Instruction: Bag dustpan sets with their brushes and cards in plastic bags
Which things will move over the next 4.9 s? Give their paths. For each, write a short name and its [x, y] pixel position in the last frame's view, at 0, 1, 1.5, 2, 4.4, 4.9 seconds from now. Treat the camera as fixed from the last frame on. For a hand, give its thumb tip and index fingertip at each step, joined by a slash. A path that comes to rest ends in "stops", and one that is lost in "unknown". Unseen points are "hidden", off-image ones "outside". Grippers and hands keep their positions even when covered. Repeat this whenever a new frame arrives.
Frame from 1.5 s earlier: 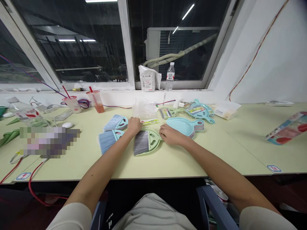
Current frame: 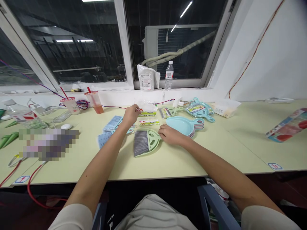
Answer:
green dustpan and brush set: [147, 142] [148, 142] [147, 143] [147, 143] [139, 117] [136, 117]
yellow printed label card: [147, 114] [142, 143] [143, 143] [143, 143] [133, 117] [130, 117]
clear plastic bag: [146, 107] [146, 107] [146, 107] [146, 107] [162, 110] [162, 108]
left hand: [140, 112]/[139, 111] [143, 133]/[143, 133] [143, 133]/[142, 132] [144, 132]/[142, 129] [127, 117]/[127, 114] [124, 117]/[125, 114]
right hand: [160, 134]/[161, 138] [160, 134]/[162, 139] [160, 134]/[161, 139] [160, 134]/[162, 139] [165, 103]/[169, 103] [173, 105]/[177, 104]

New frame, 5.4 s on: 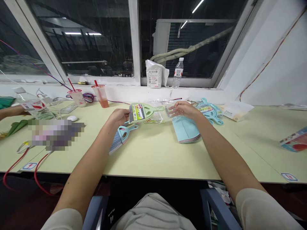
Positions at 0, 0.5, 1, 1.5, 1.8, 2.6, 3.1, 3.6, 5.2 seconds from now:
green dustpan and brush set: [144, 112] [145, 113] [147, 114] [150, 114] [152, 117] [155, 116] [158, 113] [153, 112] [155, 126]
yellow printed label card: [138, 112] [139, 113] [142, 114] [145, 114] [147, 117] [150, 116] [153, 113] [148, 109] [154, 119]
clear plastic bag: [163, 111] [161, 111] [158, 113] [156, 113] [156, 115] [155, 116] [156, 113] [152, 111] [155, 124]
left hand: [131, 112]/[133, 109] [132, 113]/[134, 109] [136, 114]/[138, 110] [138, 115]/[139, 111] [140, 115]/[139, 112] [141, 115]/[139, 112] [136, 108]/[135, 109] [142, 110]/[137, 108] [141, 114]/[142, 113]
right hand: [174, 109]/[177, 108] [171, 110]/[174, 108] [173, 107]/[174, 107] [170, 110]/[170, 107] [168, 111]/[167, 108] [169, 112]/[169, 110] [173, 111]/[173, 108] [167, 118]/[166, 112] [165, 114]/[168, 111]

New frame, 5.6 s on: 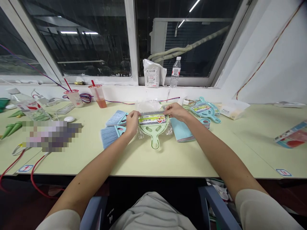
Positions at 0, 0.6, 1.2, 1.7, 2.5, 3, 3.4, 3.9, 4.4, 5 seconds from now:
green dustpan and brush set: [153, 126] [157, 134] [155, 128] [151, 121] [154, 119] [153, 116] [150, 111] [161, 109] [173, 107] [172, 108]
yellow printed label card: [153, 119] [154, 125] [152, 120] [149, 115] [152, 113] [151, 111] [145, 108] [157, 108] [169, 107] [169, 109]
clear plastic bag: [153, 125] [157, 132] [155, 127] [151, 121] [153, 118] [152, 115] [148, 111] [159, 109] [172, 107] [171, 108]
left hand: [139, 113]/[140, 116] [148, 119]/[145, 117] [145, 116]/[141, 114] [136, 111]/[134, 111] [137, 112]/[137, 111] [136, 113]/[135, 111] [134, 112]/[133, 111] [143, 116]/[138, 108] [148, 125]/[152, 122] [146, 122]/[150, 122]
right hand: [162, 114]/[166, 112] [152, 119]/[150, 121] [156, 115]/[155, 118] [161, 110]/[162, 110] [168, 108]/[168, 106] [168, 106]/[164, 102] [160, 112]/[163, 111] [173, 112]/[169, 104] [182, 108]/[179, 103] [182, 108]/[180, 105]

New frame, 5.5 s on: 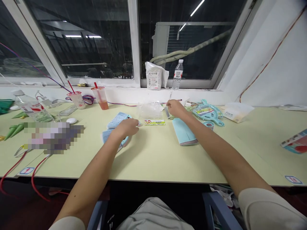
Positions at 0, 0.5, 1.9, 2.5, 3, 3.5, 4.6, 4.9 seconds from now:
blue hand brush: [113, 138] [113, 138] hidden [192, 129] [192, 128] [191, 126] [165, 127] [164, 126]
blue dustpan: [184, 132] [184, 132] [184, 132] [184, 132] [203, 131] [207, 131] [163, 128] [163, 128]
left hand: [138, 129]/[136, 126] [136, 131]/[131, 129] [171, 136]/[173, 136] [169, 136]/[173, 136] [168, 136]/[172, 136] [166, 131]/[168, 130] [156, 121]/[152, 117] [155, 121]/[152, 117]
right hand: [170, 107]/[166, 107] [157, 118]/[155, 121] unknown

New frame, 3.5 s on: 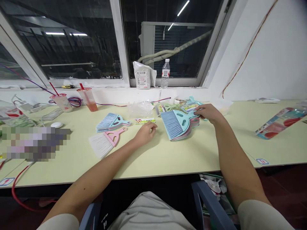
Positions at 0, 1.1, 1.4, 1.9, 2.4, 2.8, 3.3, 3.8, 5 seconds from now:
blue hand brush: [177, 122] [147, 123] [147, 123] [150, 144] [148, 145] [146, 144] [154, 143] [158, 145] [157, 140]
blue dustpan: [177, 124] [147, 125] [147, 125] [151, 146] [149, 146] [148, 145] [155, 144] [158, 146] [158, 142]
yellow printed label card: [145, 120] [145, 120] [145, 120] [145, 120] [145, 120] [145, 121] [146, 126] [145, 129] [156, 141]
left hand: [155, 129]/[157, 128] [144, 120]/[141, 116] [144, 120]/[141, 116] [143, 123]/[143, 120] [147, 132]/[146, 132] [144, 123]/[143, 124] [142, 125]/[141, 128] [142, 130]/[138, 122] [149, 137]/[149, 136]
right hand: [194, 114]/[194, 112] [161, 121]/[162, 120] [161, 121]/[161, 119] [158, 129]/[156, 129] [153, 128]/[151, 129] [154, 128]/[152, 125] [162, 125]/[156, 125] [160, 125]/[157, 125] [162, 122]/[158, 123]

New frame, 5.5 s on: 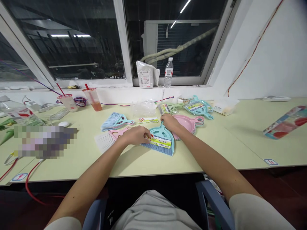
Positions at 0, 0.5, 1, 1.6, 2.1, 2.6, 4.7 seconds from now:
blue hand brush: [160, 139] [160, 139] [154, 140] [149, 138] [149, 132] [148, 122] [145, 120]
blue dustpan: [162, 141] [162, 141] [156, 142] [150, 140] [150, 134] [149, 123] [146, 121]
yellow printed label card: [160, 142] [160, 142] [153, 143] [145, 139] [143, 132] [143, 122] [139, 119]
left hand: [148, 142]/[150, 139] [148, 143]/[150, 139] [143, 125]/[145, 127] [138, 122]/[140, 124] [134, 118]/[135, 118] [142, 120]/[141, 119] [135, 118]/[133, 117]
right hand: [165, 121]/[162, 122] [166, 122]/[162, 122] [164, 124]/[161, 124] [163, 128]/[159, 129] [164, 125]/[166, 125] [165, 121]/[166, 121] [160, 117]/[162, 120]

